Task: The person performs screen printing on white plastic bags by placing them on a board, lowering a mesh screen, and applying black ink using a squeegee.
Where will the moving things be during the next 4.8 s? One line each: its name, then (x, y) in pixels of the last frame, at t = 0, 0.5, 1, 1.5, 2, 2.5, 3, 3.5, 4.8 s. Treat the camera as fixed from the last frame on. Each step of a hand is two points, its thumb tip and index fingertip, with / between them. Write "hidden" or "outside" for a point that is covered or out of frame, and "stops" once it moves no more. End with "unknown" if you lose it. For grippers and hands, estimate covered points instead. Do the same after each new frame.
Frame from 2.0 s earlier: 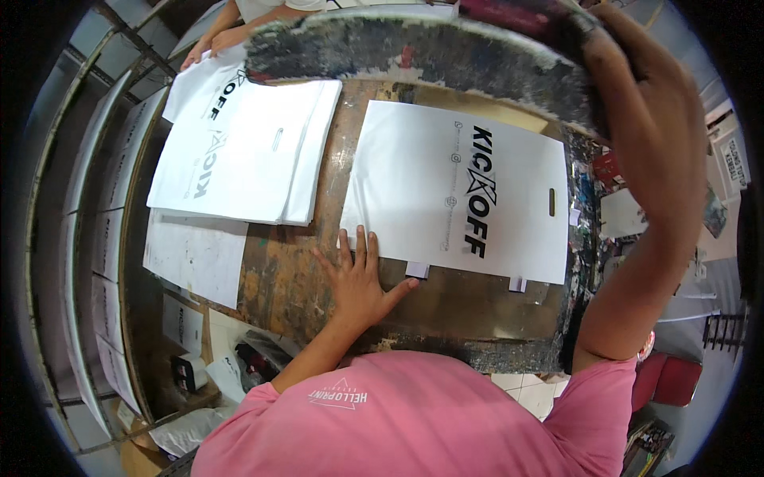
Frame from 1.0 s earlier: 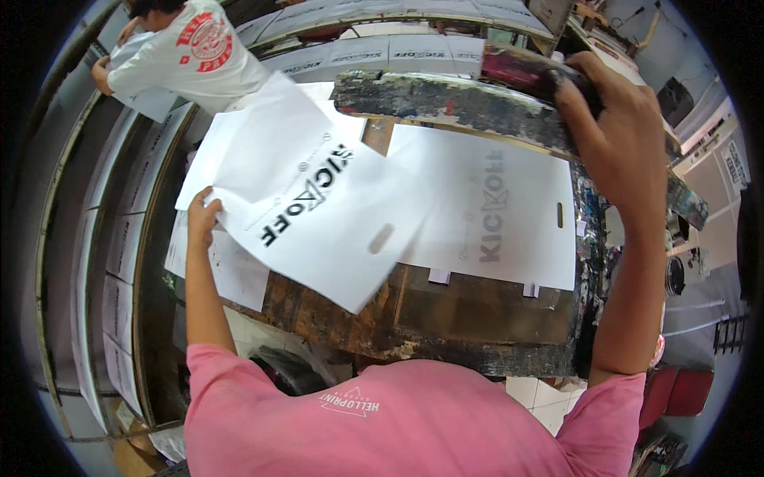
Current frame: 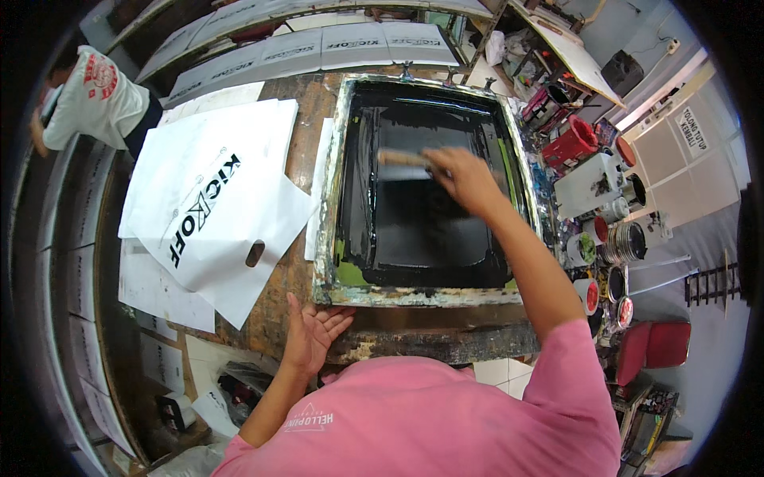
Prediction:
ink-stained mesh screen frame: (424, 191) (421, 203) (428, 198) (427, 199) (378, 90) (391, 87) (401, 85) (441, 125) (423, 192)
wooden squeegee: (439, 163) (419, 136) (433, 281) (442, 240) (472, 53) (468, 43) (464, 35) (463, 79) (429, 126)
white KICKOFF plastic bag: (319, 191) (319, 191) (319, 191) (319, 191) (319, 191) (422, 181) (275, 207) (235, 220) (202, 219)
left hand: (284, 295)/(332, 294) (283, 300)/(324, 313) (283, 291)/(329, 297) (255, 290)/(314, 273) (383, 282)/(338, 242) (360, 199)/(331, 172) (176, 223)/(166, 202) (217, 192)/(215, 168) (291, 301)/(329, 304)
right hand: (435, 174)/(426, 153) (401, 142)/(410, 130) (414, 292)/(423, 271) (438, 257)/(459, 232) (496, 55)/(510, 79) unknown

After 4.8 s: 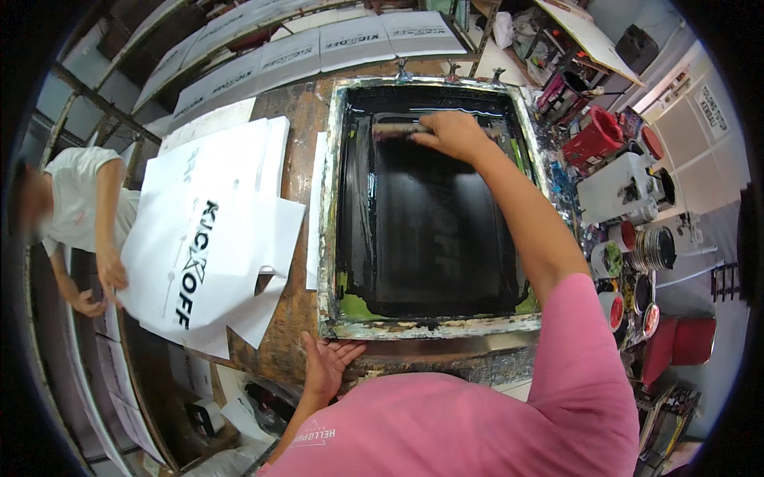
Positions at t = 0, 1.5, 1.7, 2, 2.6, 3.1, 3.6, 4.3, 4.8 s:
ink-stained mesh screen frame: (432, 205) (318, 98) (326, 86) (338, 71) (417, 177) (432, 205) (432, 211) (433, 220) (386, 221)
wooden squeegee: (432, 131) hidden hidden outside (461, 109) (434, 149) (430, 159) (444, 304) (430, 174)
white KICKOFF plastic bag: (315, 212) (315, 212) (433, 197) (360, 226) (226, 258) stops
left hand: (299, 332)/(339, 327) (387, 291)/(346, 252) (352, 240)/(326, 213) (236, 262)/(217, 238) (223, 274)/(215, 221) (301, 328)/(349, 323) (301, 331)/(346, 330) (305, 323)/(352, 317) (325, 284)/(304, 259)
right hand: (415, 145)/(427, 135) outside/(534, 32) unknown

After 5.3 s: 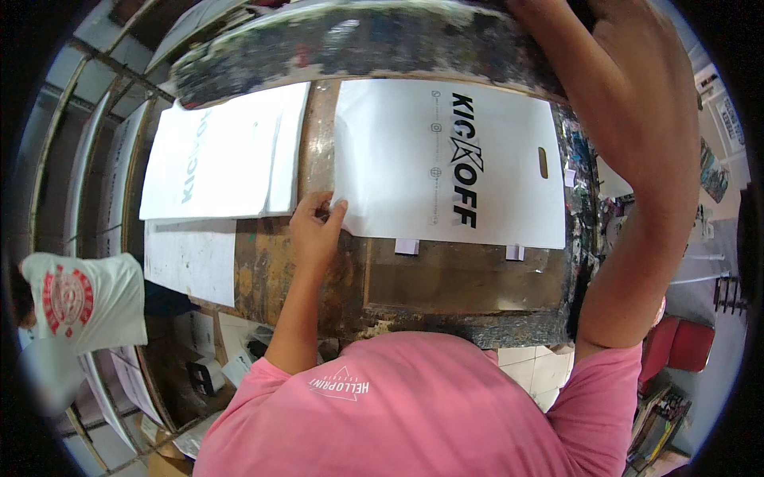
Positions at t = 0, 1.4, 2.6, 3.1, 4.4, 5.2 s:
ink-stained mesh screen frame: (376, 45) (396, 17) (472, 169) (458, 163) (406, 88) (441, 22)
wooden squeegee: hidden outside (476, 248) (459, 200) (498, 29) hidden
white KICKOFF plastic bag: (448, 161) (437, 158) (247, 223) (247, 223) (247, 223) hidden
white KICKOFF plastic bag: hidden (381, 226) (381, 226) (381, 226) (381, 226) (458, 163)
left hand: (341, 203)/(328, 193) (296, 161)/(299, 165) (283, 268)/(356, 263) (305, 279)/(361, 285) (339, 202)/(311, 186) (336, 190)/(326, 201)
right hand: outside/(546, 22) outside/(544, 6) (463, 261)/(469, 231) (445, 217)/(446, 187) (544, 46)/(560, 24) outside/(587, 2)

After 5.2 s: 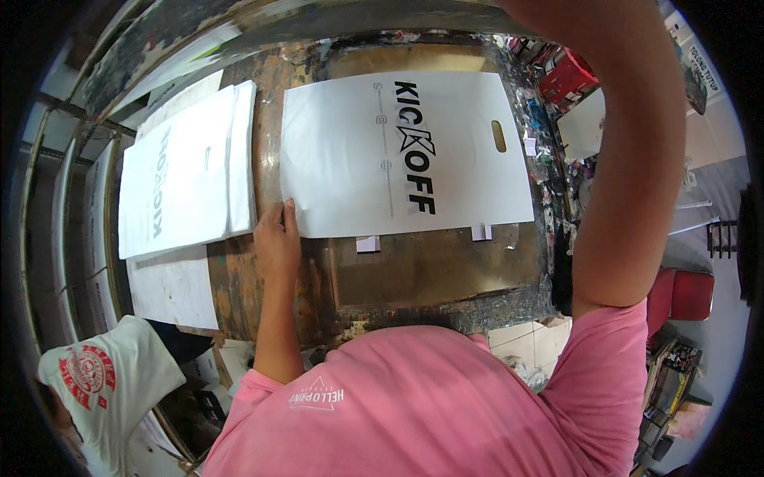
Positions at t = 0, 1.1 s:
ink-stained mesh screen frame: (298, 24) outside
white KICKOFF plastic bag: (403, 153) (201, 198)
left hand: (290, 201)/(284, 214) (118, 248)/(125, 250)

